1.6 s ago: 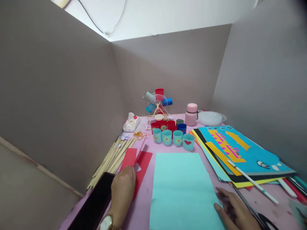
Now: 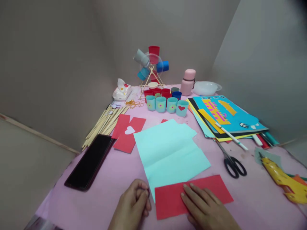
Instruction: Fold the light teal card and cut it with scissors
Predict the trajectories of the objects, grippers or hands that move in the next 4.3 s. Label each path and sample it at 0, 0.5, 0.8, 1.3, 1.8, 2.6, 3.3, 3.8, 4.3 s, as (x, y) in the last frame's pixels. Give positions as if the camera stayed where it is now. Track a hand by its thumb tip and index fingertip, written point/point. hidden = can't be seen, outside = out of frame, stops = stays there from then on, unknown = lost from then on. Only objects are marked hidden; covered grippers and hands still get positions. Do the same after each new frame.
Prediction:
long red paper strip: (192, 195) (189, 196) (191, 206) (190, 212) (203, 198) (184, 189) (179, 187) stops
left hand: (150, 185)/(149, 188) (155, 189)/(151, 172) (176, 218)/(176, 202) (168, 220)/(173, 209) (153, 196)/(159, 176) (153, 208)/(158, 195) (154, 206)/(158, 195) (135, 205)/(137, 190) (141, 198)/(143, 186)
right hand: (189, 206)/(181, 193) (208, 168)/(204, 154) (210, 175)/(203, 165) (214, 204)/(213, 190) (221, 192)/(224, 203) (200, 184)/(203, 190) (193, 194)/(187, 180) (182, 209)/(168, 190) (183, 209)/(167, 191)

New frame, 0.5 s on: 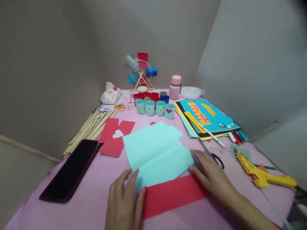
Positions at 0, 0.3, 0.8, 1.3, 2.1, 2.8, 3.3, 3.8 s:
light teal card: (157, 154) (159, 161) (164, 158) stops
long red paper strip: (175, 195) (177, 204) (176, 211) (188, 195) (172, 189) (167, 188) stops
left hand: (143, 192)/(139, 175) (164, 219)/(164, 203) (156, 222)/(161, 210) (141, 199)/(147, 179) (142, 212)/(146, 198) (142, 210)/(146, 198) (122, 212)/(125, 196) (129, 203)/(131, 191)
right hand: (192, 166)/(190, 154) (194, 173)/(189, 164) (199, 200)/(197, 187) (203, 187)/(206, 197) (187, 183)/(189, 188) (180, 192)/(175, 180) (170, 209)/(157, 192) (171, 209)/(156, 193)

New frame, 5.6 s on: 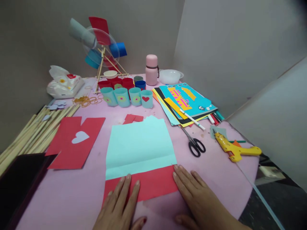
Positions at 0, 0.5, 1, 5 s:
light teal card: (141, 153) (142, 154) (141, 154) (142, 168)
left hand: (143, 216)/(139, 185) (131, 201)/(137, 179) (123, 198)/(136, 179) (135, 209)/(136, 183)
right hand: (176, 212)/(173, 176) (174, 188)/(167, 172) (178, 180)/(167, 172) (182, 203)/(160, 173)

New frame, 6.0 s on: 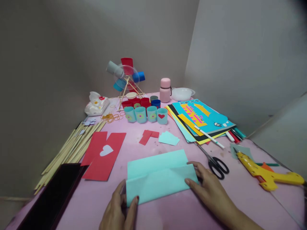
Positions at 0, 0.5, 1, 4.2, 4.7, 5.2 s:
light teal card: (161, 176) (159, 173) (159, 175) hidden hidden (169, 198)
long red paper strip: hidden hidden hidden (155, 154) (124, 152) (124, 152)
right hand: (187, 179)/(185, 167) (181, 187)/(166, 173) (190, 201)/(182, 173) (166, 158)/(167, 161) (147, 160)/(144, 144) (200, 212)/(201, 228)

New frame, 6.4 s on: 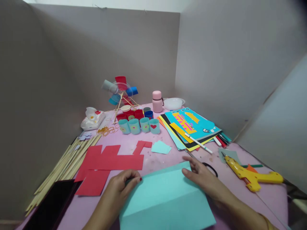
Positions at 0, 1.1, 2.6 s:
light teal card: (166, 199) (166, 219) (161, 216)
left hand: (141, 177)/(139, 183) (153, 206)/(156, 184) (129, 201)/(134, 198)
right hand: (182, 170)/(181, 160) (177, 201)/(186, 206) (179, 181)/(180, 190)

